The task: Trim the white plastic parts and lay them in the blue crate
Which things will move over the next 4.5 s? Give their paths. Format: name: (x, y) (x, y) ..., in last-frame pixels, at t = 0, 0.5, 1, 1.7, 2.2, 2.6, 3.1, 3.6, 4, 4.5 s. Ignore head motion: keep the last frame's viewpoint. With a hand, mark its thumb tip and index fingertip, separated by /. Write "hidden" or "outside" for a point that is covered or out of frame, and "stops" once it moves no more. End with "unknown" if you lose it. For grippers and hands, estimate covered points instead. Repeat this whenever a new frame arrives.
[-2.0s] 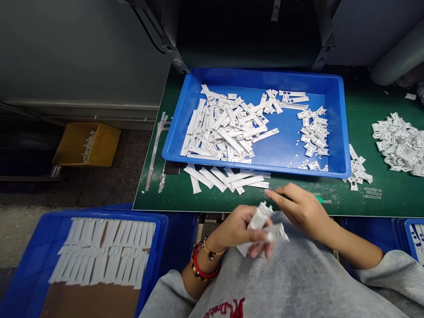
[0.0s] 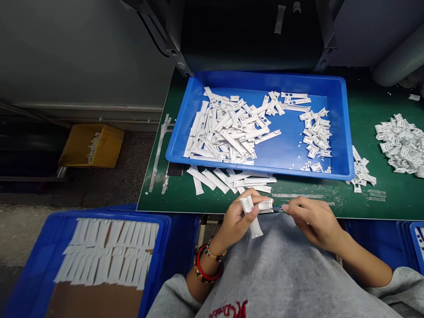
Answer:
green trimming knife: (286, 210) (295, 205) (283, 207) (286, 206) (284, 205) (288, 195) (288, 189) (289, 194) (286, 205) (286, 200)
bunch of white plastic strips: (254, 213) (253, 212) (253, 213) (255, 213) (257, 212) (257, 210) (264, 206) (260, 191) (263, 197) (265, 197)
left hand: (259, 208)/(273, 200) (256, 207)/(272, 200) (258, 208)/(272, 204) (261, 209)/(275, 201) (263, 207)/(273, 198) (262, 206)/(273, 197) (265, 206)/(274, 196) (256, 194)/(263, 191) (263, 201)/(269, 198) (263, 202)/(269, 207)
right hand: (296, 214)/(279, 209) (293, 206)/(279, 202) (285, 212)/(275, 211) (276, 209)/(285, 213) (271, 207)/(287, 213) (290, 203)/(277, 192) (287, 191)/(279, 181) (290, 199)/(281, 189) (283, 209)/(273, 205) (286, 206)/(275, 202)

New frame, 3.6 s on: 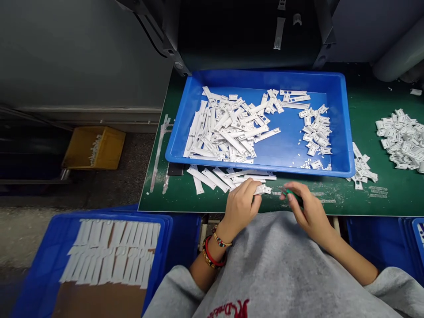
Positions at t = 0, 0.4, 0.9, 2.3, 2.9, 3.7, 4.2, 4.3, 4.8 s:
green trimming knife: (288, 192) (286, 203) (286, 198) (280, 206) (281, 202) (283, 204) (292, 208) (297, 198) (317, 193)
bunch of white plastic strips: (260, 190) (263, 195) (265, 195) (264, 199) (265, 197) (267, 197) (262, 190) (259, 191) (246, 191)
left hand: (255, 192)/(263, 189) (262, 199)/(268, 197) (263, 201)/(268, 205) (267, 203)/(267, 206) (265, 199)/(268, 204) (263, 202)/(269, 206) (259, 199)/(264, 200) (255, 200)/(257, 202) (202, 176)/(184, 178)
right hand: (289, 197)/(281, 187) (283, 207)/(273, 203) (286, 204)/(275, 200) (270, 207)/(276, 213) (270, 204)/(277, 209) (273, 203)/(281, 210) (279, 205)/(288, 213) (287, 198)/(292, 199) (298, 192)/(304, 180)

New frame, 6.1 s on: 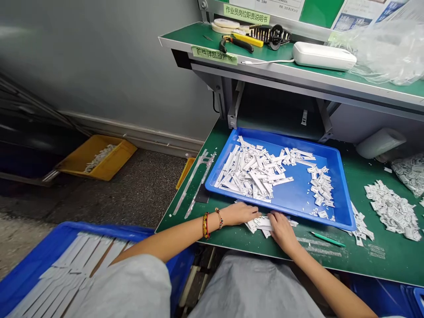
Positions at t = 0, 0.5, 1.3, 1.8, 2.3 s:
bunch of white plastic strips: (260, 224) (266, 223) (236, 225) (253, 216) (258, 214)
left hand: (250, 216)/(260, 218) (253, 213)/(261, 216) (244, 216)/(240, 220) (264, 217)/(259, 217) (265, 216)/(263, 214)
right hand: (275, 227)/(267, 218) (279, 230)/(275, 216) (276, 234)/(274, 230) (265, 228)/(267, 224) (267, 224)/(266, 222)

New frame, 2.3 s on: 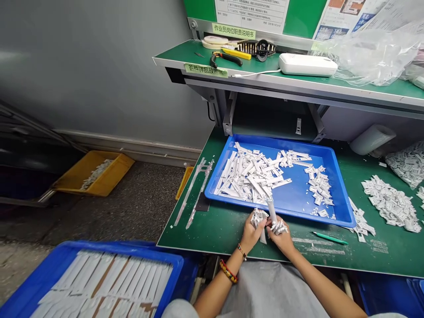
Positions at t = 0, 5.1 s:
right hand: (268, 227)/(267, 226) (250, 207)/(238, 213)

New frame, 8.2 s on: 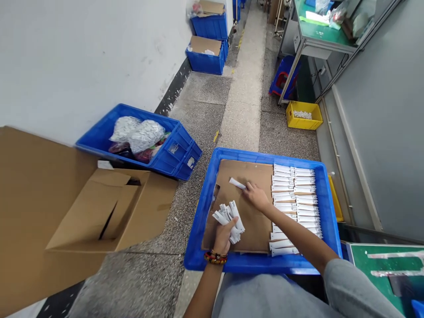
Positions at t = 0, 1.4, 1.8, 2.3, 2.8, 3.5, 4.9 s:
bunch of white plastic strips: (229, 221) (239, 202) (242, 199) (242, 198) (228, 198) (240, 195) (227, 198)
white plastic strip: (238, 184) (260, 167) stops
left hand: (240, 217)/(234, 210) (247, 201)/(243, 197) (252, 197)/(247, 194) (251, 196)/(246, 194) (236, 194)/(234, 192) (248, 192)/(244, 189) (238, 194)/(232, 193)
right hand: (245, 193)/(244, 193) (263, 172)/(261, 169) (264, 172)/(262, 168) (260, 175)/(258, 172) (262, 179)/(262, 177) (248, 201)/(248, 194) (265, 169)/(264, 168)

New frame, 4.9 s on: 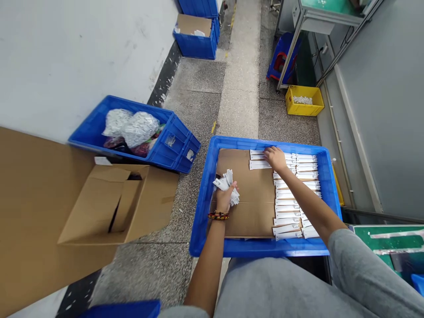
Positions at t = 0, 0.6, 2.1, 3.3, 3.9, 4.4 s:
bunch of white plastic strips: (227, 186) (235, 187) (223, 188) (233, 190) (236, 190) (229, 190)
left hand: (238, 182)/(232, 181) (242, 183)/(240, 181) (228, 178)/(228, 179) (240, 184)/(237, 180) (246, 184)/(243, 180) (234, 177)/(235, 180)
right hand: (265, 156)/(264, 155) (258, 166)/(259, 163) (262, 179)/(262, 176) (268, 166)/(266, 162) (262, 175)/(263, 170) (257, 176)/(253, 175)

